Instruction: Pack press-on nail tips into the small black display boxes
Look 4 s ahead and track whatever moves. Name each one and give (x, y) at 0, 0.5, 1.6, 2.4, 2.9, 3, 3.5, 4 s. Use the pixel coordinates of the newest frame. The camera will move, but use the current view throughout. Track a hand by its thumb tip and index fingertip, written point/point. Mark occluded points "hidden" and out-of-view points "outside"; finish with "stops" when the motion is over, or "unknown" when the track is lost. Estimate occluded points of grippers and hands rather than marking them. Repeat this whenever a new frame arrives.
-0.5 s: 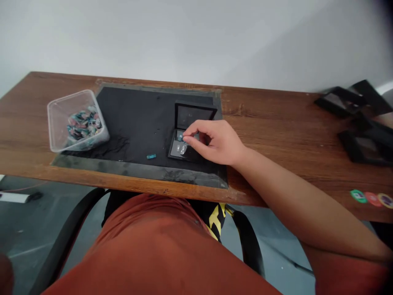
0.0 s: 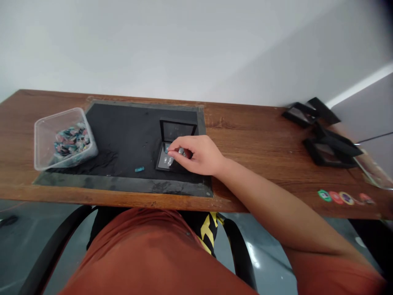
right hand: (171, 153)/(170, 152) (171, 153)/(169, 153) (147, 245)/(146, 244) (136, 217)/(140, 214) (138, 211)/(144, 206) (140, 211)/(144, 206) (142, 209)/(146, 204) (147, 205)/(150, 202)

